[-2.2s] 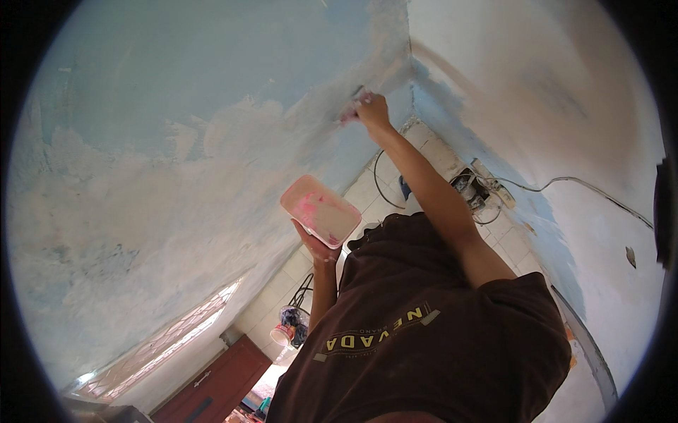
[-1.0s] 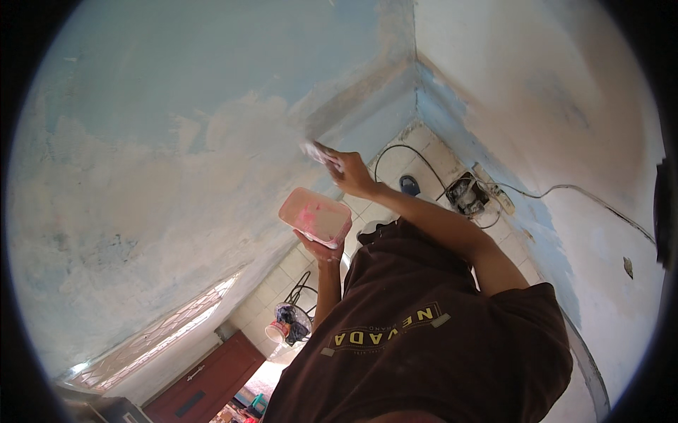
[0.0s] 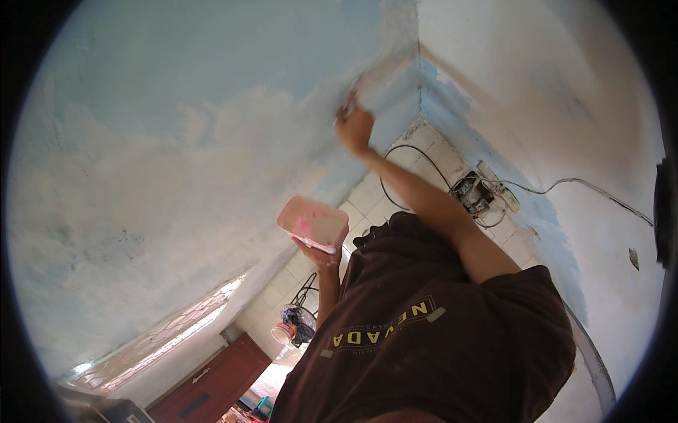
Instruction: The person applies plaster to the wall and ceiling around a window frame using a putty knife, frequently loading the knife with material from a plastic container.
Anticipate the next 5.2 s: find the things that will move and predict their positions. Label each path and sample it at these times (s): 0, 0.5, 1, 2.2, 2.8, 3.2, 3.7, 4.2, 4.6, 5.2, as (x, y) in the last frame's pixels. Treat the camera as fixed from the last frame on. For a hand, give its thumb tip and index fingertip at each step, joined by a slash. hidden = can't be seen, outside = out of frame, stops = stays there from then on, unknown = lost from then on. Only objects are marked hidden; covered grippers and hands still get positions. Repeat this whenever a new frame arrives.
pink plastic plaster container: (312, 224) (310, 222) (305, 214) (309, 256) (339, 228) (320, 218) (323, 213) (322, 219) (328, 211) (335, 208)
red putty knife: (351, 99) (382, 83) (323, 201) (310, 255) (374, 222) (406, 133) (404, 80) (312, 157) (352, 66) (294, 122)
left hand: (291, 240)/(307, 216) (285, 232)/(302, 209) (272, 223)/(289, 195) (285, 251)/(306, 231) (305, 225)/(331, 206) (291, 223)/(313, 203) (295, 225)/(316, 203) (298, 228)/(317, 206) (303, 221)/(324, 198) (308, 219)/(331, 195)
right hand: (343, 113)/(350, 101) (374, 93)/(379, 91) (329, 195)/(335, 178) (311, 259)/(313, 243) (387, 227)/(384, 218) (412, 132)/(409, 130) (406, 80)/(402, 78) (330, 152)/(331, 151) (372, 52)/(363, 54) (291, 126)/(297, 121)

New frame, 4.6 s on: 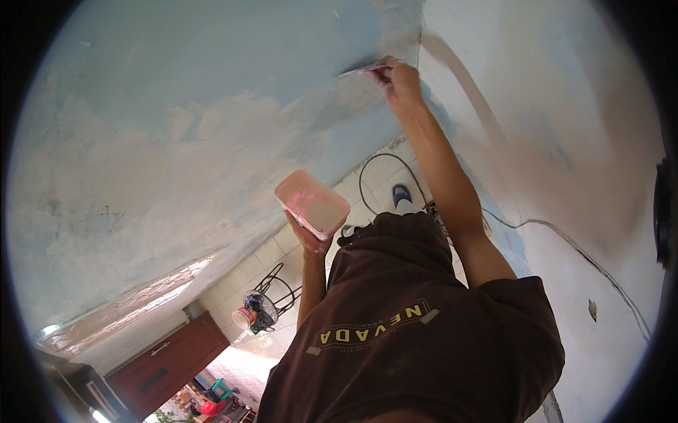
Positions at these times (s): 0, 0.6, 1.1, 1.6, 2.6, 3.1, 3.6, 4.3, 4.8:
pink plastic plaster container: (311, 204) (318, 203) (320, 199) (324, 192) (314, 194) (322, 188) (319, 177) (320, 224) (316, 213)
red putty knife: (367, 71) (300, 114) (368, 57) (369, 80) (397, 109) (337, 141) (325, 182) (336, 236) (393, 200)
left hand: (286, 210)/(309, 191) (291, 209)/(316, 189) (294, 206)/(316, 185) (297, 197)/(319, 177) (290, 192)/(314, 173) (291, 190)/(313, 170) (286, 179)/(314, 157) (290, 217)/(320, 201) (284, 211)/(308, 196)
right hand: (390, 62)/(381, 62) (297, 118)/(303, 114) (387, 43)/(380, 47) (383, 91)/(381, 83) (393, 110)/(396, 107) (342, 149)/(348, 134) (334, 189)/(340, 167) (339, 242)/(349, 231) (398, 214)/(398, 201)

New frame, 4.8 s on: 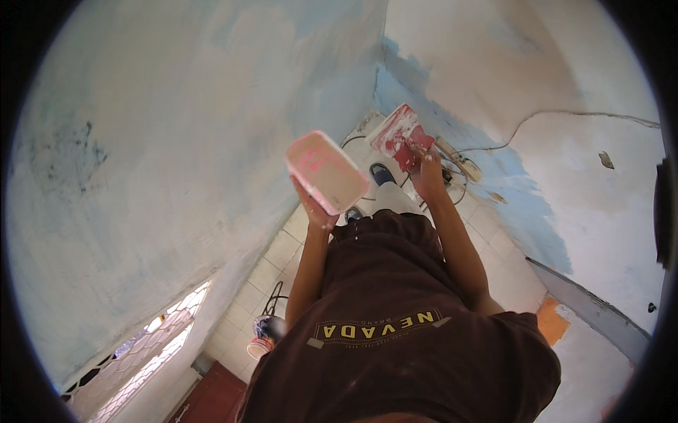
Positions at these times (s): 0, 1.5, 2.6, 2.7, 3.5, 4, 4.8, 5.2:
pink plastic plaster container: (327, 172) (309, 164) (320, 158) (322, 151) (327, 142) (331, 130) (336, 151) (352, 165)
red putty knife: (400, 137) (366, 67) (350, 56) (381, 63) (371, 49) (361, 76) (339, 150) (360, 172)
left hand: (292, 179)/(313, 159) (284, 170)/(301, 150) (299, 167)/(315, 146) (300, 163)/(316, 143) (302, 149)/(318, 130) (297, 136)/(316, 116) (298, 143)/(333, 125) (310, 158)/(343, 144)
right hand: (410, 149)/(405, 139) (368, 64)/(365, 66) (358, 66)/(356, 61) (378, 66)/(375, 65) (372, 45)/(373, 44) (371, 65)/(371, 54) (344, 144)/(346, 135) (363, 162)/(363, 156)

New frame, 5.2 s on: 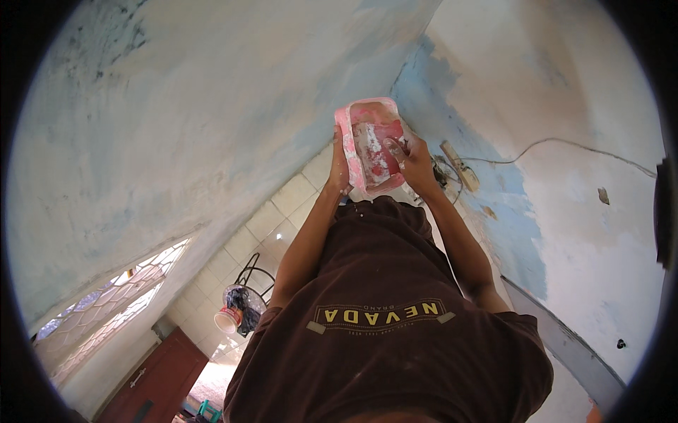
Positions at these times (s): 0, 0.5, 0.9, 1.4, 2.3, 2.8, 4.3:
pink plastic plaster container: (371, 144) (342, 155) (328, 152) (333, 140) (341, 131) (341, 127) (343, 121)
red putty knife: (380, 151) (409, 126) (429, 6) outside (444, 8) (434, 24) (374, 35)
left hand: (333, 127)/(365, 122) (309, 146)/(335, 132) (298, 144)/(328, 130) (300, 131)/(330, 119) (308, 123)/(336, 113) (310, 120)/(339, 108) (316, 114)/(342, 106)
right hand: (386, 142)/(386, 136) (420, 133)/(421, 120) (437, 4)/(441, 2) outside outside (435, 23)/(440, 19) (377, 46)/(385, 21)

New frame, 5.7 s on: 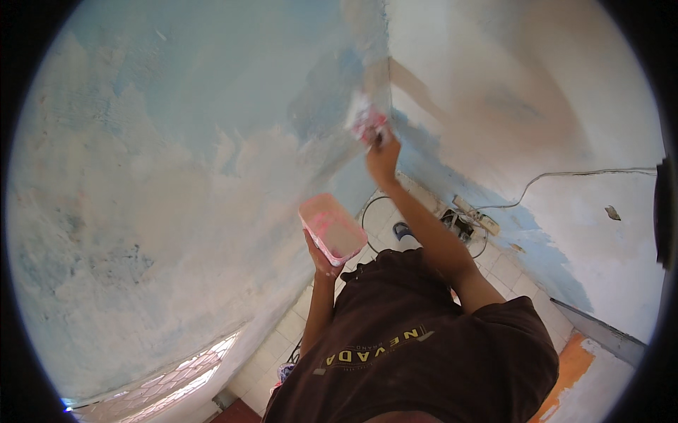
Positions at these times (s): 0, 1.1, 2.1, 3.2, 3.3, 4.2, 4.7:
pink plastic plaster container: (333, 228) (336, 224) (326, 232) (321, 235) (322, 233) (313, 249) (321, 251)
red putty knife: (368, 121) (307, 120) (344, 42) (395, 111) (399, 109) (349, 123) (354, 139)
left hand: (306, 227)/(330, 211) (310, 222)/(335, 210) (303, 232)/(325, 217) (297, 234)/(320, 218) (297, 233)/(321, 217) (289, 249)/(310, 233) (295, 250)/(320, 236)
right hand: (370, 127)/(369, 118) (320, 132)/(320, 109) (337, 55)/(343, 35) (395, 112)/(399, 103) (399, 107)/(403, 99) (347, 130)/(355, 115) (355, 127)/(351, 131)

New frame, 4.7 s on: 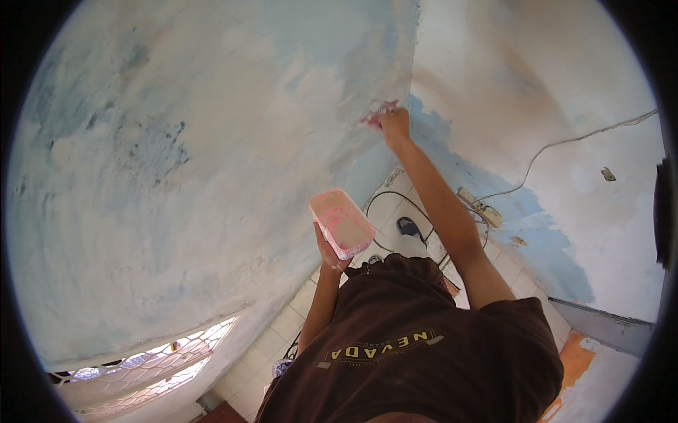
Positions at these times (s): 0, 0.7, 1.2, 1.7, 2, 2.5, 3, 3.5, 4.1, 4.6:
pink plastic plaster container: (342, 223) (333, 236) (342, 228) (339, 230) (340, 229) (333, 233) (337, 230) (336, 220) (338, 212) (347, 216)
red putty knife: (378, 113) (351, 98) (373, 111) (368, 41) (311, 155) (350, 10) (298, 121) (377, 126) (361, 168) (357, 185)
left hand: (316, 221)/(341, 208) (307, 236)/(332, 220) (316, 227)/(341, 212) (314, 231)/(338, 214) (313, 229)/(337, 213) (307, 233)/(329, 216) (309, 230)/(333, 213) (306, 222)/(332, 204) (302, 211)/(332, 193) (308, 207)/(338, 189)
right hand: (380, 103)/(376, 106) (346, 111)/(353, 85) (376, 100)/(375, 100) (358, 54)/(360, 29) (317, 169)/(312, 149) outside (304, 140)/(304, 117) (385, 125)/(376, 124) (366, 145)/(360, 148) (358, 167)/(372, 172)

